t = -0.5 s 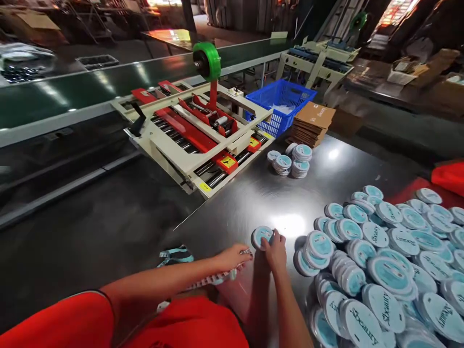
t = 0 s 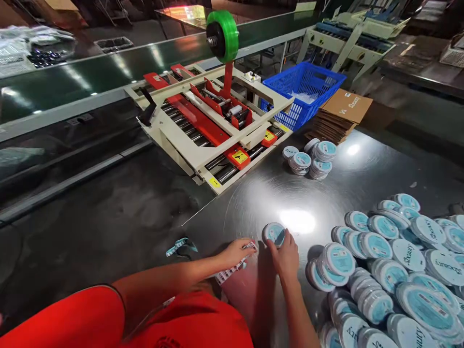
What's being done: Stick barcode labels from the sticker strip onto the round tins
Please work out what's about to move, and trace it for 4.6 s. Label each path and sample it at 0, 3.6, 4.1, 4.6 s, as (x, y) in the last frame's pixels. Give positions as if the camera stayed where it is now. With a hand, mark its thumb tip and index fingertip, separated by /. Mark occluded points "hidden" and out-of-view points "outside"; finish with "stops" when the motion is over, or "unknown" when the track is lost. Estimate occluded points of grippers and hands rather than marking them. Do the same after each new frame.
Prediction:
barcode sticker strip: (232, 269) (217, 266) (220, 269) (247, 288)
round white and teal tin: (274, 234) (250, 215) stops
left hand: (258, 249)/(254, 254) (249, 247)/(251, 248) (253, 249)/(255, 248) (271, 282)/(264, 288)
right hand: (274, 238)/(287, 228) (285, 262)/(300, 251) (297, 268)/(294, 254) (296, 291)/(312, 279)

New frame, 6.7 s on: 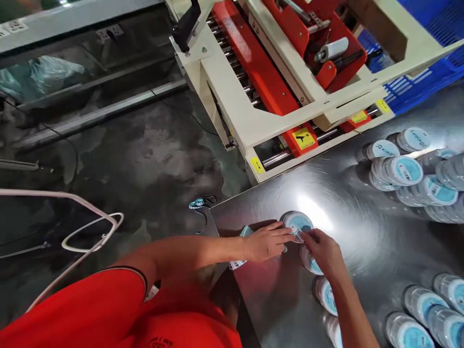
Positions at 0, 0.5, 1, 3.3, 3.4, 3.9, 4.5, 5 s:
barcode sticker strip: (238, 262) (238, 262) (279, 268) (307, 319) (309, 327) (270, 328) (266, 321) (271, 317)
round white and teal tin: (327, 295) (327, 295) (327, 295) (327, 295) (327, 295) (327, 295) (327, 295) (330, 275)
round white and teal tin: (334, 332) (334, 332) (334, 332) (334, 332) (334, 332) (334, 332) (334, 332) (339, 322)
small barcode label: hidden hidden (287, 269) (323, 274) stops
small barcode label: hidden hidden hidden (314, 319) (320, 332) (344, 311) (336, 299) (331, 284)
left hand: (283, 250)/(280, 253) (283, 250)/(282, 251) (289, 289)/(285, 270) (314, 335)/(314, 314) (315, 333)/(314, 327) (321, 331)/(315, 330) (325, 318)/(323, 313) (322, 308)/(316, 306)
right hand: (301, 231)/(303, 241) (302, 232)/(304, 239) (292, 271)/(289, 276) (328, 332)/(318, 334) (329, 341)/(319, 334) (358, 321)/(350, 322) (345, 306)/(339, 308) (341, 336)/(359, 323)

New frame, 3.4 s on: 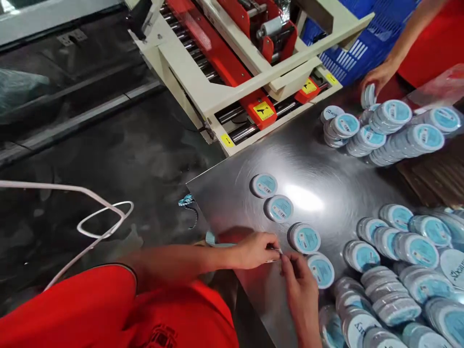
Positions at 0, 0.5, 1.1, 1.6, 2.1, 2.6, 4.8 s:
barcode sticker strip: (273, 254) (245, 268) (243, 266) (245, 259) (276, 265) (269, 285) hidden
round white and teal tin: (304, 238) (304, 238) (304, 238) (295, 221) (295, 221) (295, 221) (293, 224)
round white and teal tin: (318, 271) (318, 271) (318, 271) (306, 257) (309, 260) (309, 260) (299, 218)
small barcode label: (280, 254) (307, 245) (302, 240) (294, 225) (296, 226) (296, 226) hidden
small barcode label: hidden hidden hidden hidden (282, 266) (302, 282) hidden
left hand: (278, 258)/(278, 256) (287, 262)/(284, 263) (292, 253)/(292, 253) (287, 243)/(283, 244) (280, 279)/(284, 264) (291, 282)/(282, 281) unknown
right hand: (284, 255)/(280, 258) (314, 247)/(312, 253) (308, 241)/(306, 247) (304, 262)/(322, 255) (289, 271)/(282, 275) (310, 287)/(302, 288) (291, 231)/(314, 218)

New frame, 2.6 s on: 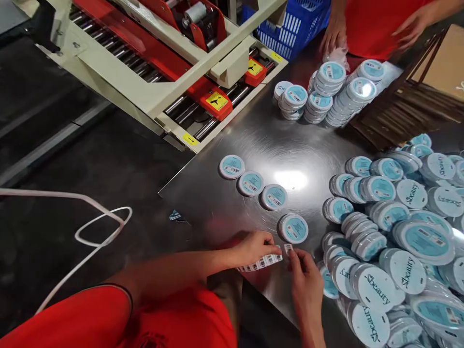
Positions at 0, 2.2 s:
round white and teal tin: (294, 228) (274, 193)
right hand: (294, 250)/(291, 254) (270, 206)/(288, 188)

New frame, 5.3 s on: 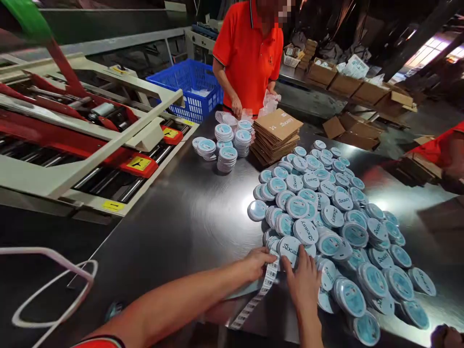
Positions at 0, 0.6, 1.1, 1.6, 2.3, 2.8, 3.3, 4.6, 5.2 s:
barcode sticker strip: (260, 293) (181, 286) (177, 285) (165, 259) (157, 276) (160, 285) (198, 286) (183, 302) (197, 304)
round white and teal tin: (276, 250) (206, 237) (203, 228) (195, 219) (198, 218) (192, 216) stops
round white and teal tin: (290, 251) (226, 229) (237, 232) (225, 226) (221, 223) (212, 201) stops
round white and teal tin: hidden hidden hidden hidden hidden (242, 220) (239, 232) (219, 223) (219, 223)
round white and teal tin: hidden hidden hidden hidden hidden hidden hidden (275, 226) (238, 213)
left hand: (284, 258)/(273, 256) (201, 241)/(204, 243) (202, 243)/(204, 246) (185, 213)/(182, 215) (183, 240)/(185, 239) (195, 253)/(200, 253) (230, 243)/(232, 243) (203, 271)/(206, 266) (223, 262)/(229, 259)
right hand: (290, 257)/(302, 246) (230, 231)/(223, 231) (235, 236)/(240, 238) (223, 230)/(231, 225) (211, 229)/(232, 224) (235, 229)/(241, 217) (258, 230)/(269, 218) (269, 226)/(281, 220) (246, 227)/(247, 221)

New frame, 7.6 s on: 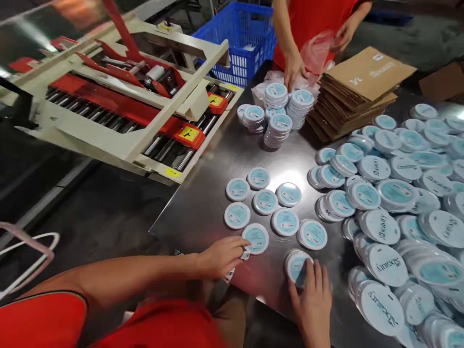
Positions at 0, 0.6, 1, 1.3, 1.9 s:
barcode sticker strip: (231, 272) (209, 262) (195, 240) (187, 237) (187, 232)
round white and teal tin: (237, 189) (237, 189) (229, 191) (221, 195) (210, 190)
round white and teal tin: (258, 178) (258, 178) (258, 178) (252, 177) (228, 174)
round white and teal tin: (299, 267) (288, 254) stops
left hand: (241, 260)/(241, 261) (228, 240)/(227, 239) (217, 207)/(217, 210) (211, 208)/(211, 211) (202, 208)/(207, 212)
right hand: (298, 278)/(315, 259) (262, 269)/(265, 249) (229, 227)/(226, 211) (250, 183)/(256, 172) (280, 188)/(289, 182)

